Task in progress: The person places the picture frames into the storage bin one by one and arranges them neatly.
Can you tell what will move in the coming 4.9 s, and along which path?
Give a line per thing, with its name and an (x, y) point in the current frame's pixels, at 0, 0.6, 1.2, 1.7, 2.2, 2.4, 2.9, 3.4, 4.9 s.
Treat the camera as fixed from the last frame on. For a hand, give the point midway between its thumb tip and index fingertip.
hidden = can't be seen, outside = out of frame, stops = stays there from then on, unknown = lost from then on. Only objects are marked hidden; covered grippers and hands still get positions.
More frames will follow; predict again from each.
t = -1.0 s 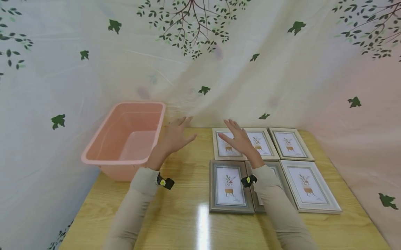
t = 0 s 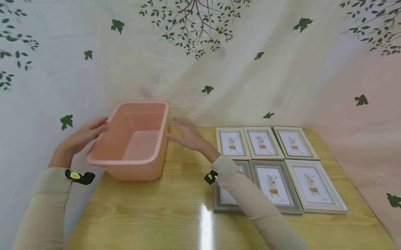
pink plastic storage bin: (132, 140) (134, 141) (156, 143) (177, 143) (187, 144) stops
left hand: (110, 122) (109, 127) (130, 129) (151, 127) (161, 127) stops
right hand: (169, 127) (160, 132) (183, 134) (204, 135) (215, 135) (216, 135) (218, 136) (238, 125) (310, 141)

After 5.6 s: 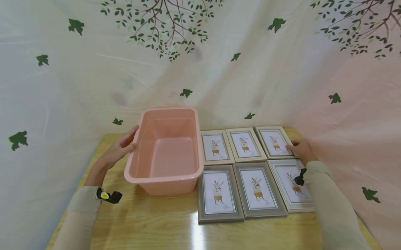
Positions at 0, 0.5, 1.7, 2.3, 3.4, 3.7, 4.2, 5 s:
metallic champagne picture frame: (276, 142) (274, 141) (274, 136) (276, 132) (259, 116) (242, 111) (206, 100) (166, 110)
right hand: (288, 145) (288, 142) (284, 123) (287, 120) (281, 110) (267, 105) (233, 94) (186, 100)

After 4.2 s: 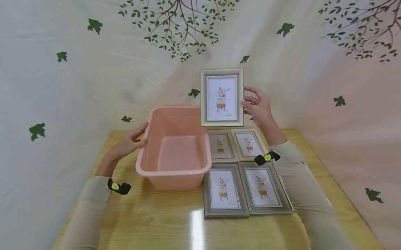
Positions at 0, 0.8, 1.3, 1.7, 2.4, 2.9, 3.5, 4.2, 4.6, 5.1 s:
metallic champagne picture frame: (222, 98) (180, 108) (176, 110) (173, 114) (173, 116) (175, 123) (179, 125) stops
right hand: (242, 94) (196, 100) (189, 102) (186, 104) (187, 110) (188, 116) (190, 107) (192, 109) (193, 108) (197, 106)

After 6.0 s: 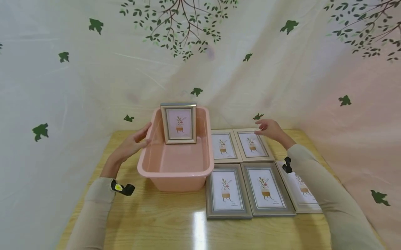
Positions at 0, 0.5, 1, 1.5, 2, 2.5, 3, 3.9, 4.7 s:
cream wooden picture frame: (253, 145) (253, 145) (253, 145) (253, 145) (253, 145) (254, 142) (254, 141) (261, 129) (239, 101)
right hand: (256, 128) (265, 137) (264, 139) (262, 142) (263, 140) (265, 134) (265, 132) (276, 121) (256, 96)

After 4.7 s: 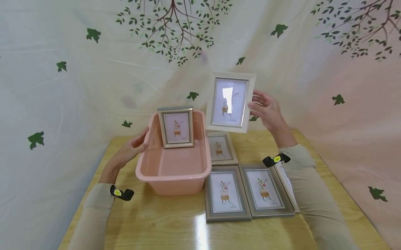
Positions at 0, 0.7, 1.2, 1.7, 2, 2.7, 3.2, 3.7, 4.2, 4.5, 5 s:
cream wooden picture frame: (230, 102) (209, 99) (188, 107) (176, 116) (174, 120) (173, 125) (174, 127) (174, 130) (175, 133) (177, 133) (179, 135)
right hand: (249, 97) (229, 94) (207, 100) (193, 107) (190, 111) (187, 116) (186, 118) (186, 123) (187, 124) (186, 118) (189, 118)

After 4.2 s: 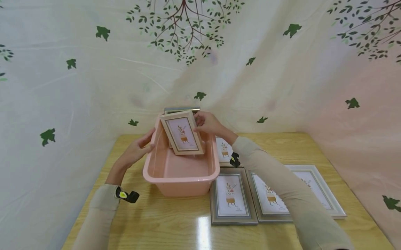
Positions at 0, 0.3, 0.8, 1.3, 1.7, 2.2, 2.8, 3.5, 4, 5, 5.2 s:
right hand: (194, 125) (194, 118) (196, 118) (198, 120) (198, 119) (198, 117) (198, 117) (199, 115) (201, 113) (236, 139) (236, 142)

